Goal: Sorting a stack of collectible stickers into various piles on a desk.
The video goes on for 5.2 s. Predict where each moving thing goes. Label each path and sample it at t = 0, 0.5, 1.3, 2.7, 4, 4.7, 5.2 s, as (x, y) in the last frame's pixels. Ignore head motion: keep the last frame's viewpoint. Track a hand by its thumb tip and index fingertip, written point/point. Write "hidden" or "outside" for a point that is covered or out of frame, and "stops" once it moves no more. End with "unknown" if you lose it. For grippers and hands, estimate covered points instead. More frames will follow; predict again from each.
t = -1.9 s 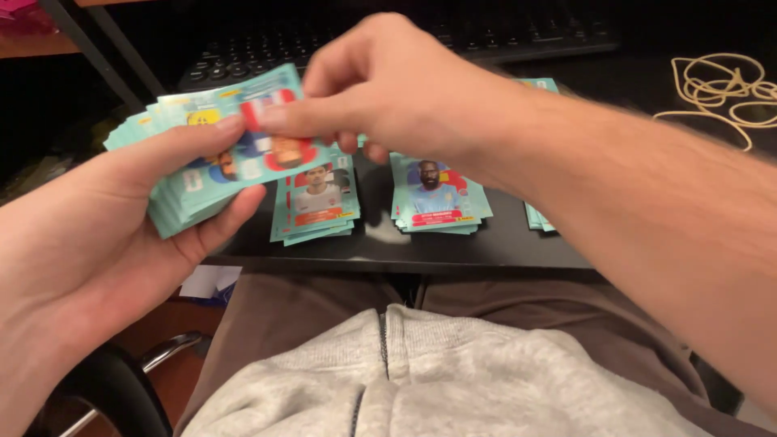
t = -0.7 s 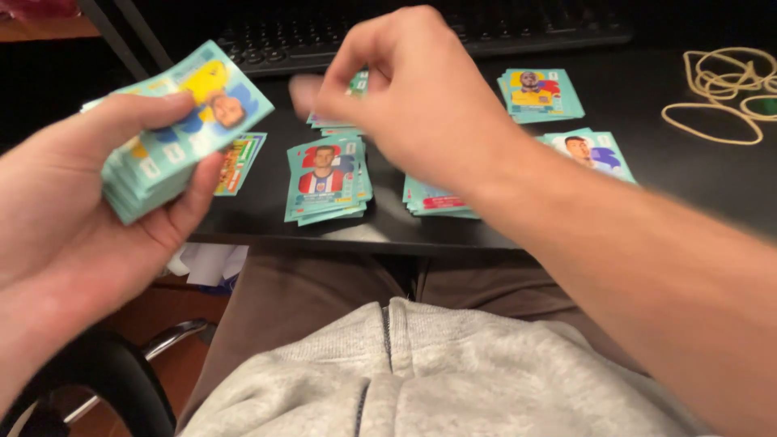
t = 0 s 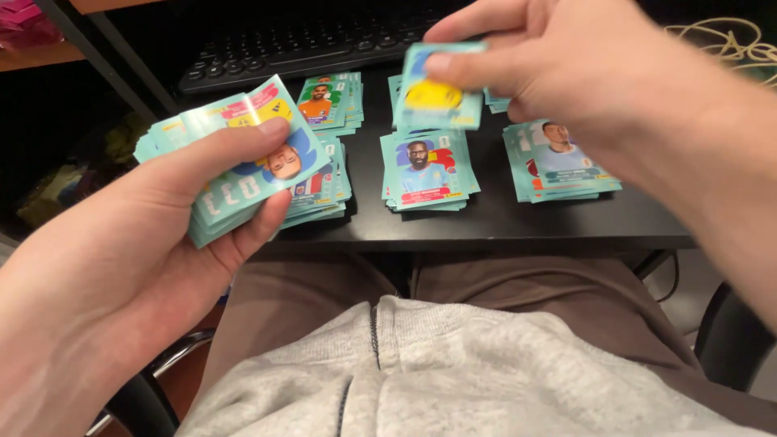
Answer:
stack of teal stickers: (218, 170) (231, 169) (249, 176) (220, 171) (210, 171) (254, 182) (250, 177)
yellow jersey player sticker: (439, 87) (419, 187) hidden hidden hidden hidden hidden
yellow jersey player sticker: (270, 136) (292, 97) (425, 183) hidden hidden hidden hidden
white jersey sticker with green backdrop: hidden hidden (319, 86) (427, 177) stops
small bunch of white jersey stickers: hidden hidden (280, 146) (332, 111) (364, 111) (378, 142) (383, 133)
pink jersey player sticker: hidden hidden hidden hidden (220, 152) (255, 176) (242, 166)
left hand: (266, 131)/(278, 142) (272, 123)/(293, 128) (269, 134)/(293, 134) (263, 133)/(286, 128) (260, 140)/(275, 138) (310, 161)/(343, 155) (283, 138)/(314, 143)
right hand: (441, 73)/(432, 60) (311, 141)/(338, 145) (342, 135)/(347, 125) (328, 139)/(320, 154) (365, 128)/(337, 130) (382, 112)/(334, 79) (374, 96)/(363, 65)

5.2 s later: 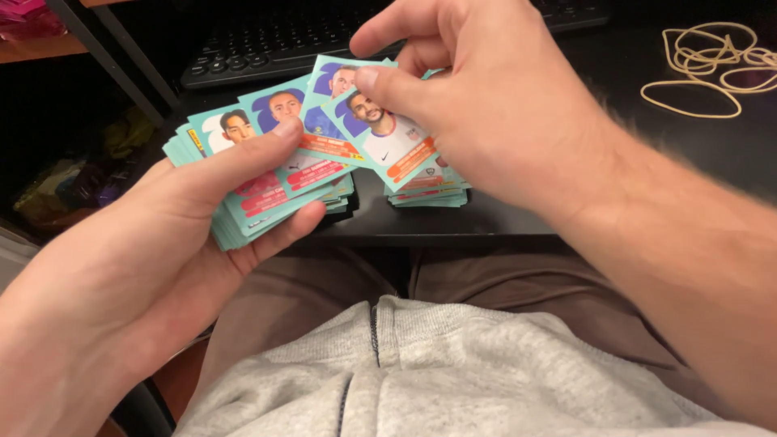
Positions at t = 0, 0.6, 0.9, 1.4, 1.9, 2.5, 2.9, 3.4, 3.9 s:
stack of teal stickers: (249, 172) (269, 181) (267, 181) (268, 184) (282, 196) (262, 196) (256, 199) (233, 185) (126, 154)
small bunch of white jersey stickers: (384, 127) (380, 117) (370, 144) (424, 162) (424, 162) hidden hidden hidden hidden
pink jersey player sticker: (240, 160) (283, 166) (275, 163) (323, 155) (567, 145) stops
team photo stickers with maroon banner: hidden hidden hidden (254, 171) (325, 175) (370, 165) (362, 164) (346, 168) (208, 181)
left hand: (282, 132)/(313, 138) (279, 124)/(334, 137) (281, 125)/(323, 142) (315, 147)/(341, 146) (331, 165)/(354, 158) (311, 175)/(352, 165) (293, 169)/(336, 171) (302, 166)/(326, 170) (206, 170)/(157, 175)
right hand: (374, 90)/(364, 58) (372, 95)/(345, 72) (348, 112)/(329, 107) (339, 62)/(369, 122) (525, 115)/(524, 111) (371, 148)/(368, 140) (360, 150)/(349, 125) (338, 145)/(345, 127) (329, 144)/(331, 151)

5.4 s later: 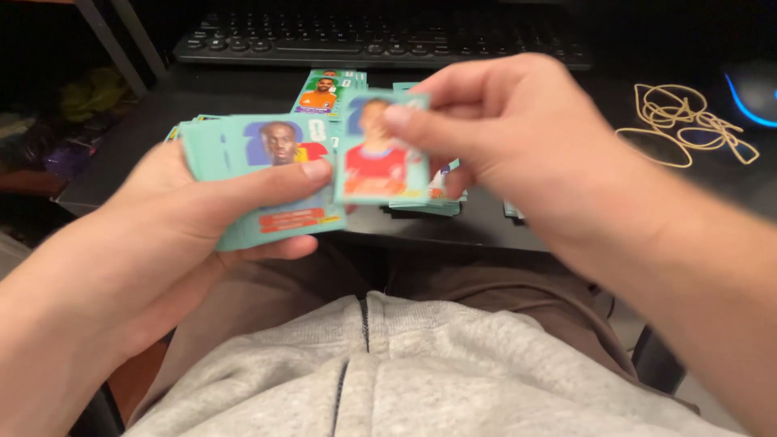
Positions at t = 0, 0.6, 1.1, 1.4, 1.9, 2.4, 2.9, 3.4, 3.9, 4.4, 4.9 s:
stack of teal stickers: (267, 180) (273, 183) (267, 185) (260, 185) (272, 192) (275, 192) (261, 188) (235, 182) (234, 177) (239, 182) (212, 184)
red jersey blond player sticker: (382, 148) (422, 176) hidden hidden hidden hidden hidden hidden hidden hidden hidden
light blue jersey player sticker: (289, 176) (345, 167) (420, 178) hidden hidden hidden hidden hidden hidden hidden hidden
white jersey player sticker: hidden (290, 174) (340, 166) (418, 174) hidden hidden hidden hidden hidden hidden hidden
white jersey player sticker: hidden hidden (289, 173) (316, 174) (421, 172) hidden hidden hidden hidden hidden hidden
blue jersey bearded player sticker: hidden hidden hidden (260, 167) (311, 183) (423, 174) (423, 174) hidden hidden hidden hidden
yellow jersey player sticker: hidden hidden hidden hidden hidden (314, 183) (340, 163) (320, 163) (429, 173) hidden hidden
white jersey player sticker: hidden hidden hidden hidden hidden hidden hidden (267, 160) (323, 162) (423, 174) (422, 179)
green jersey goalkeeper sticker: hidden hidden hidden hidden hidden hidden hidden hidden hidden (308, 165) (345, 127)
yellow jersey player sticker: hidden hidden hidden hidden hidden hidden (279, 180) (240, 178) (243, 174) (247, 180) (238, 177)
left hand: (312, 175)/(339, 158) (322, 173)/(351, 159) (322, 177)/(335, 164) (325, 176)/(336, 170) (324, 180)/(341, 161) (330, 179)/(345, 162) (316, 163)/(350, 162) (318, 169)/(332, 154) (313, 166)/(315, 157) (309, 162)/(325, 155) (240, 169)/(268, 168)
right hand: (393, 121)/(391, 136) (343, 138)/(365, 163) (347, 146)/(365, 163) (387, 108)/(413, 132) (387, 117)/(400, 130) (362, 107)/(373, 140) (362, 135)/(373, 158) (335, 137)/(364, 168) (441, 161)/(450, 123) (420, 162)/(423, 126) (353, 115)/(361, 96)

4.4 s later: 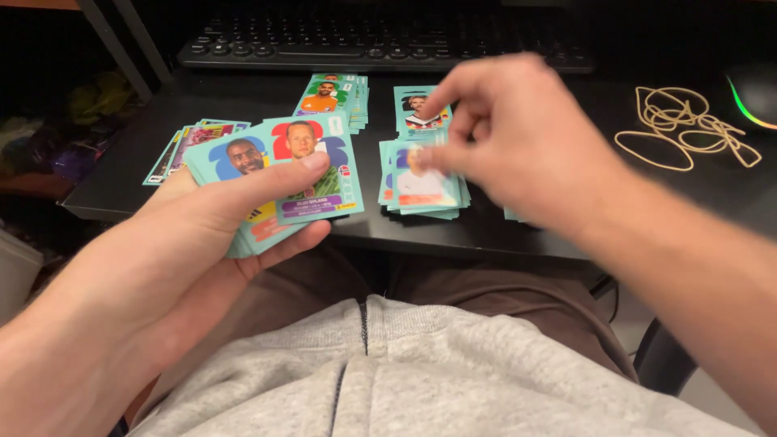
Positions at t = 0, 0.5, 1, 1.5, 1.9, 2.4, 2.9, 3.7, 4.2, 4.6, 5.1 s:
stack of teal stickers: (243, 185) (216, 186) (232, 182) (222, 183) (152, 150) (87, 104) (219, 139) (172, 151) (221, 159) (242, 162) (225, 165)
green jersey goalkeeper sticker: (312, 168) (348, 130) (319, 169) (319, 169) (319, 169) (319, 169) hidden hidden hidden hidden hidden
yellow jersey player sticker: (251, 182) (241, 179) (372, 128) (388, 148) (402, 165) (419, 186) hidden hidden hidden hidden hidden
team photo sticker with red-green banner: hidden hidden (269, 177) (285, 175) (266, 140) (200, 152) hidden hidden hidden hidden hidden
red jersey bearded player sticker: hidden hidden hidden hidden (174, 149) (107, 103) (309, 124) (313, 151) (321, 159) stops
white jersey player sticker: hidden hidden hidden hidden hidden hidden hidden (226, 136) (401, 145) (414, 169) hidden
yellow jersey goalkeeper sticker: hidden hidden hidden hidden hidden hidden hidden hidden (251, 156) (354, 137) (417, 168)
dark green jersey player sticker: hidden hidden hidden hidden hidden hidden hidden hidden hidden (292, 156) (341, 126)
left hand: (312, 165)/(328, 157) (244, 171)/(271, 170) (274, 170)/(311, 167) (297, 181)/(319, 166) (226, 149)/(236, 145) (163, 110)/(150, 92) (275, 118)/(299, 125) (182, 115)/(222, 126) (268, 152)/(291, 147) (305, 149)/(323, 146) (276, 142)/(302, 155)
right hand: (422, 164)/(425, 129) (355, 118)/(364, 99) (372, 114)/(383, 116) (299, 149)/(324, 168) (311, 106)/(319, 160) (331, 102)/(342, 139) (288, 164)/(321, 175) (316, 91)/(324, 84) (413, 124)/(419, 106) (357, 119)/(372, 119) (349, 103)/(367, 128)

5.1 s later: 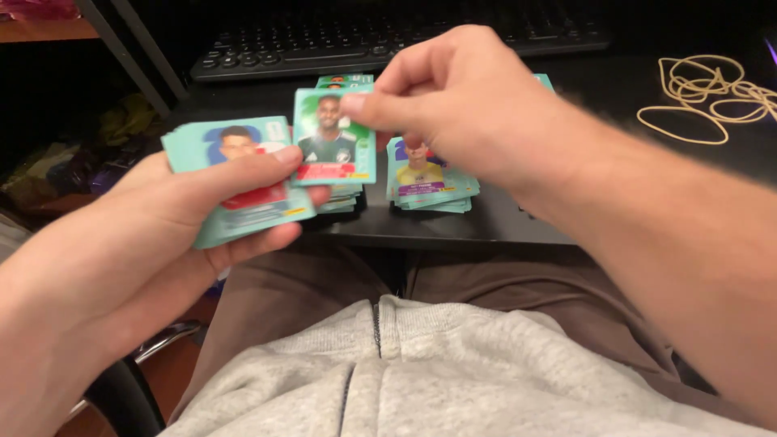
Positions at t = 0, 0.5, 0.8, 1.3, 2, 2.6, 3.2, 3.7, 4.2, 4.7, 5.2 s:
stack of teal stickers: (237, 180) (223, 168) (217, 164) (251, 167) (255, 179) (92, 122) (185, 125) (218, 135) (180, 138) (225, 152) (292, 169)
dark green jersey player sticker: (334, 136) (347, 63) (327, 98) (327, 98) (327, 98) (327, 98) (327, 98) (327, 98) (327, 98) hidden hidden
red jersey player sticker: (253, 174) (245, 159) (257, 150) (429, 162) hidden hidden hidden hidden hidden hidden hidden
light blue jersey player sticker: hidden hidden (201, 169) (275, 159) (416, 174) (416, 174) (416, 174) (416, 174) (416, 174) (416, 174) hidden
team photo sticker with blue banner: hidden hidden hidden hidden (302, 163) (187, 149) stops
dark green jersey player sticker: hidden hidden hidden hidden hidden hidden (223, 108) (304, 67) (321, 52) (318, 61) (311, 78)
white jersey player sticker: hidden hidden hidden hidden hidden hidden hidden (251, 125) (213, 126) (296, 110) (383, 147)
dark jersey player sticker: hidden hidden hidden hidden hidden hidden hidden hidden hidden (239, 142) (395, 134)
left hand: (283, 154)/(311, 164) (249, 145)/(276, 152) (257, 149)/(270, 148) (293, 153)/(318, 149) (315, 164)/(339, 148) (177, 152)/(126, 127) (233, 93)/(254, 94) (260, 115)/(275, 111) (224, 120)/(236, 122) (264, 134)/(291, 135) (314, 143)/(353, 156)
right hand: (352, 110)/(372, 133) (351, 57)/(365, 32) (314, 48)/(341, 71) (425, 131)/(434, 109) (317, 129)/(340, 163) (329, 106)/(349, 140) (268, 121)/(308, 158) (315, 94)/(310, 102) (328, 44)/(331, 25) (286, 101)/(338, 129) (409, 112)/(410, 128)

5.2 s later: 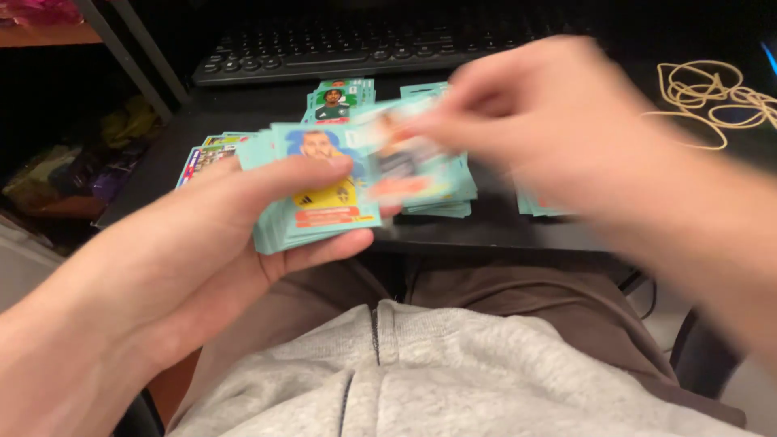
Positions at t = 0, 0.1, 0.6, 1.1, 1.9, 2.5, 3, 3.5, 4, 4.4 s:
stack of teal stickers: (303, 188) (308, 192) (302, 199) (282, 196) (242, 186) (114, 139) (274, 170) (269, 182) (249, 184) (193, 194)
white jersey player sticker: (400, 173) (418, 181) (418, 181) hidden hidden hidden hidden hidden hidden hidden
dark jersey player sticker: (403, 152) (509, 121) hidden hidden hidden hidden hidden hidden (570, 150) (570, 150)
yellow jersey player sticker: (328, 177) (334, 183) (364, 181) (420, 185) hidden hidden hidden hidden hidden hidden
green jersey goalkeeper sticker: hidden hidden (309, 190) (336, 178) (427, 180) (427, 180) (427, 180) hidden hidden hidden
team photo sticker with blue banner: hidden hidden hidden (281, 183) (332, 152) (208, 173) hidden hidden hidden hidden
white jersey player sticker: hidden hidden hidden hidden (255, 180) (120, 139) (342, 153) (421, 184) hidden hidden
blue jersey player sticker: hidden hidden hidden hidden hidden hidden (276, 168) (318, 167) (412, 185) hidden
left hand: (327, 164)/(362, 174) (339, 172)/(356, 181) (354, 184)/(374, 178) (337, 182)/(358, 172) (289, 162)/(322, 164) (175, 137)/(171, 124) (320, 162)/(348, 158) (319, 166)/(345, 158) (309, 180)/(328, 166) (237, 181)/(259, 178)
right hand: (418, 131)/(418, 146) (527, 105)/(528, 103) (406, 160)/(404, 168) (343, 154)/(375, 176) (347, 130)/(372, 159) (394, 61)/(393, 101) (338, 131)/(364, 149) (346, 142)/(353, 151) (320, 147)/(342, 172) (314, 134)/(324, 126)

